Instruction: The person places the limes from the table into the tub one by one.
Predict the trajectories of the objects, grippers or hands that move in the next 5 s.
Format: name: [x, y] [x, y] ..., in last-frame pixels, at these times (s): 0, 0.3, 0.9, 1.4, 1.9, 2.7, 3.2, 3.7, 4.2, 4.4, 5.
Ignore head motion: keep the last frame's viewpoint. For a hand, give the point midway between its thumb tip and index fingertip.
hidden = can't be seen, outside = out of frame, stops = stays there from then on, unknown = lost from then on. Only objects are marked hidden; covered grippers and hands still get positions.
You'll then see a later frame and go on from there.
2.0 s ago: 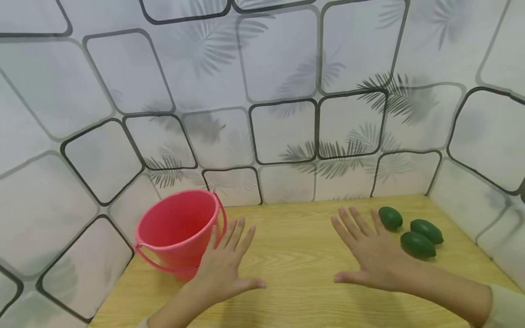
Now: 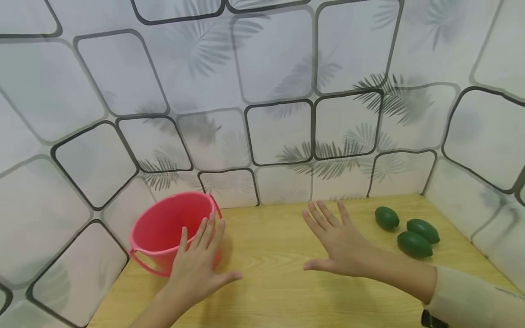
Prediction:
left hand: [233, 245] [225, 247] [213, 248] [207, 249] [204, 248] [194, 251] [187, 253] [180, 254] [177, 249] [176, 247] [172, 246]
right hand: [303, 236] [297, 235] [283, 231] [276, 229] [266, 222] [242, 230] [234, 228] [229, 229] [223, 224] [220, 223] [209, 224]

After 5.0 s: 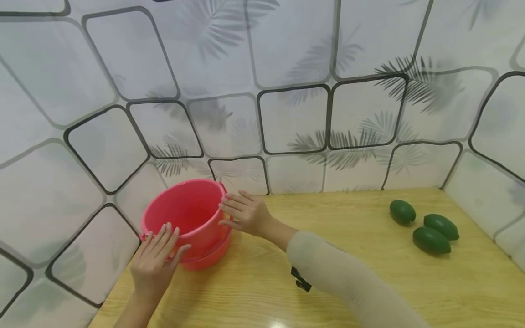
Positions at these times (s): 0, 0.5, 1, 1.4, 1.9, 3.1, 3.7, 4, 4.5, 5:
pink plastic bucket: [187, 223] [187, 223] [189, 226] [196, 226] [199, 225] [210, 230] [215, 233] [218, 232] [226, 231] [231, 230]
left hand: [183, 236] [177, 237] [176, 237] [177, 239] [179, 241] [190, 247] [193, 246] [194, 246] [202, 245] [207, 245]
right hand: [219, 214] [214, 214] [215, 216] [222, 218] [226, 219] [240, 225] [245, 228] [246, 228] [254, 229] [260, 230]

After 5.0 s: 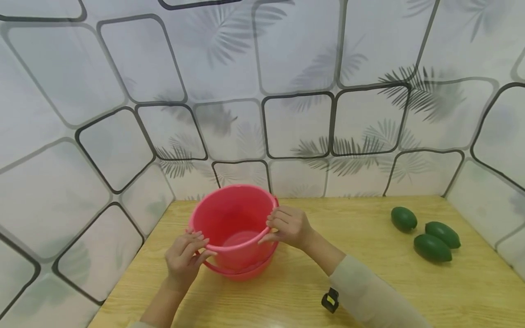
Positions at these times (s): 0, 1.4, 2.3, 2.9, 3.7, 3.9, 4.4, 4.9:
pink plastic bucket: [235, 231] [246, 232] [251, 231] [260, 230] [270, 231] [273, 232] [278, 233] [286, 234]
left hand: [210, 246] [222, 246] [228, 243] [237, 243] [248, 245] [250, 244] [253, 246] [259, 245]
right hand: [263, 232] [276, 235] [281, 233] [290, 235] [301, 238] [304, 238] [309, 242] [316, 246]

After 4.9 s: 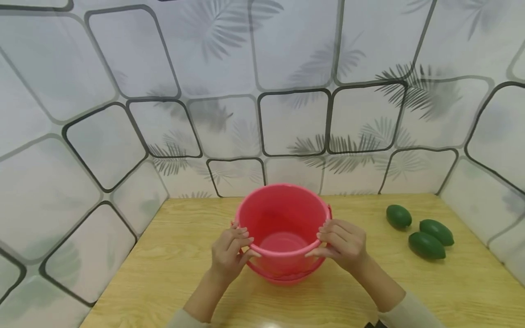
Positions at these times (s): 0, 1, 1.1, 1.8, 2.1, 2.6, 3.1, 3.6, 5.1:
pink plastic bucket: [282, 234] [298, 238] [299, 238] [308, 243] [311, 245] stops
left hand: [255, 245] [267, 249] [268, 249] [276, 255] [280, 259] [282, 265] stops
right hand: [313, 246] [329, 253] [330, 254] [340, 261] [344, 266] [347, 272] [347, 273] [346, 272] [381, 247]

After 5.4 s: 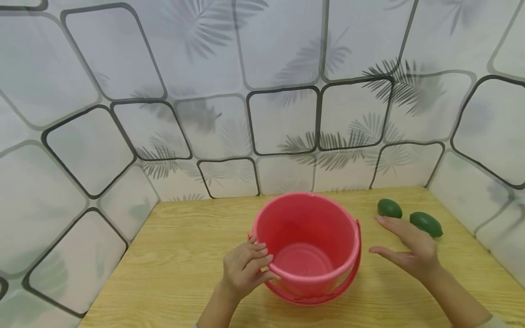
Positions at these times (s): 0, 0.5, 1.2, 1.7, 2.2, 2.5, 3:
right hand: [374, 235] [384, 224] [397, 218] [401, 218] [401, 218] [403, 219] [404, 224]

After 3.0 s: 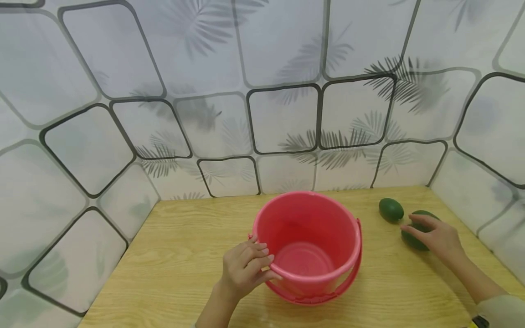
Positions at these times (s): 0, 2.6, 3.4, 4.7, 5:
green lime: [418, 237] [408, 233] [409, 233] [396, 230] [395, 231]
right hand: [406, 223] [399, 230] [398, 229] [384, 228] [382, 228]

